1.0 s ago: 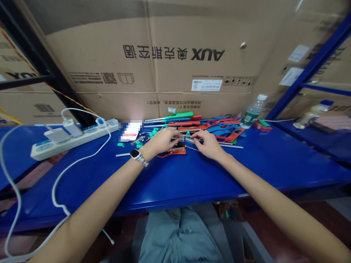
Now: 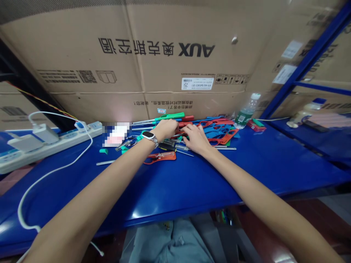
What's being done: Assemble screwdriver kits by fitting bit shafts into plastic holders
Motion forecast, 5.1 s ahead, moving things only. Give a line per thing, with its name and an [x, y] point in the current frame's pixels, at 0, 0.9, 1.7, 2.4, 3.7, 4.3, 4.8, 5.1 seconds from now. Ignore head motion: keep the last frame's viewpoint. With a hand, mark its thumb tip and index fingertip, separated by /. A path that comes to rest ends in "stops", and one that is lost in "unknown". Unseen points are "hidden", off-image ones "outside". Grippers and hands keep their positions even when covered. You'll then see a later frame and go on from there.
red plastic holder shell: hidden hidden [181, 131] [181, 128] [153, 153] [154, 156] stops
left hand: [177, 129]/[176, 130] [173, 132]/[172, 133] [179, 134]/[172, 133] [179, 127]/[174, 126] [125, 139]/[127, 151] [139, 153]/[139, 154] [140, 159]/[145, 157] [153, 169]/[149, 160]
right hand: [184, 136]/[180, 133] [182, 136]/[181, 139] [180, 139]/[180, 139] [180, 139]/[181, 140] [145, 163]/[148, 153] [147, 165]/[147, 155] [149, 162]/[149, 158] [150, 165]/[151, 161]

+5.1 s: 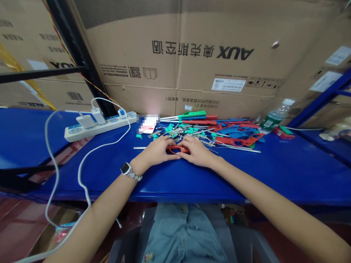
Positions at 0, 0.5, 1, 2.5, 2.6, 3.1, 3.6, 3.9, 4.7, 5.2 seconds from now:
red plastic holder shell: [178, 149] [181, 149] [180, 148] [206, 144] stops
small green plastic trigger piece: hidden hidden hidden hidden [189, 132] [185, 127] [182, 134] [181, 134] [182, 139] [182, 143]
left hand: [179, 157]/[175, 149] [179, 156]/[175, 150] [178, 155]/[174, 150] [180, 132]/[178, 135] [179, 132]/[177, 135] [182, 137]/[184, 129] [183, 139]/[187, 133] [183, 132]/[180, 131] [186, 140]/[184, 138] [185, 146]/[182, 144]
right hand: [177, 153]/[177, 149] [180, 155]/[177, 147] [180, 155]/[180, 149] [193, 129]/[194, 132] [193, 130]/[194, 132] [187, 130]/[187, 131] [182, 136]/[184, 138] [179, 141]/[181, 133] [180, 135]/[181, 136] [177, 137]/[183, 141]

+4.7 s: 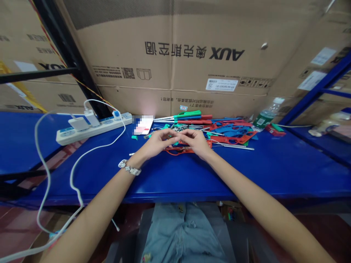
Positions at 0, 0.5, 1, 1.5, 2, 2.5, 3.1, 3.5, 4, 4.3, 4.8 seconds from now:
red plastic holder shell with metal fittings: [182, 150] [182, 150] [182, 150] [182, 150] [182, 150] [182, 150] [181, 151] [181, 152] [175, 154] stops
small green plastic trigger piece: [177, 139] [177, 142] [176, 139] [178, 140] [185, 132] [176, 147] [174, 149] [175, 150] [173, 150] [177, 151] [177, 151]
left hand: [181, 140]/[179, 138] [180, 146]/[178, 144] [177, 135]/[175, 134] [177, 140]/[173, 138] [173, 142]/[173, 141] [173, 147]/[174, 147] [170, 148]/[171, 150] [171, 149]/[173, 150] [172, 150]/[172, 149] [170, 153]/[170, 151] [172, 153]/[170, 153]
right hand: [175, 135]/[176, 137] [173, 137]/[179, 140] [176, 144]/[171, 135] [175, 143]/[176, 142] [186, 134]/[188, 133] [175, 150]/[175, 149] [178, 155]/[176, 149] [179, 154]/[176, 151] [175, 150]/[176, 151] stops

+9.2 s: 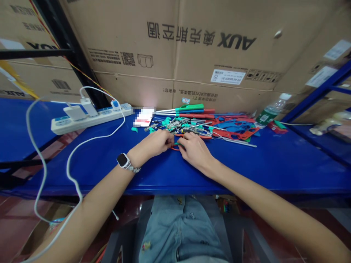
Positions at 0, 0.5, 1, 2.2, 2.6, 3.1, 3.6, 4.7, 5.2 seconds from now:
left hand: [168, 144]/[170, 148] [169, 144]/[170, 149] [173, 147]/[172, 148] [174, 143]/[173, 146] [174, 143]/[173, 146] [174, 143]/[175, 144] [180, 148]/[180, 150] [180, 149]/[181, 151] [176, 147]/[180, 147]
right hand: [179, 145]/[178, 146] [182, 144]/[179, 148] [184, 144]/[179, 146] stops

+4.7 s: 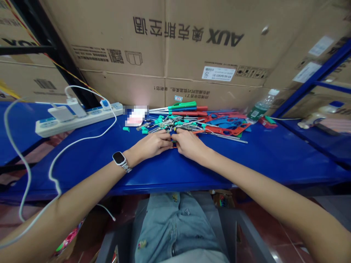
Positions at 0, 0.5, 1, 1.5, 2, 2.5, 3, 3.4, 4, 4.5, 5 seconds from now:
small green plastic trigger piece: hidden [178, 140] [177, 141] [177, 140] [185, 149] stops
left hand: [173, 147]/[174, 149] [168, 146]/[172, 145] [168, 143]/[166, 145] [168, 141]/[167, 143] [172, 138]/[173, 140] [171, 138]/[170, 142] [171, 138]/[171, 141] [168, 139]/[170, 142] [163, 142]/[168, 141] [163, 143]/[168, 140] [160, 141]/[167, 142]
right hand: [178, 142]/[173, 144] [179, 141]/[176, 143] [179, 142]/[175, 142] [180, 141]/[179, 141] [183, 145]/[182, 146] [182, 137]/[181, 140] [180, 137]/[184, 142] [179, 139]/[178, 143] [180, 141]/[180, 145] [179, 138]/[179, 142] [179, 138]/[178, 140]

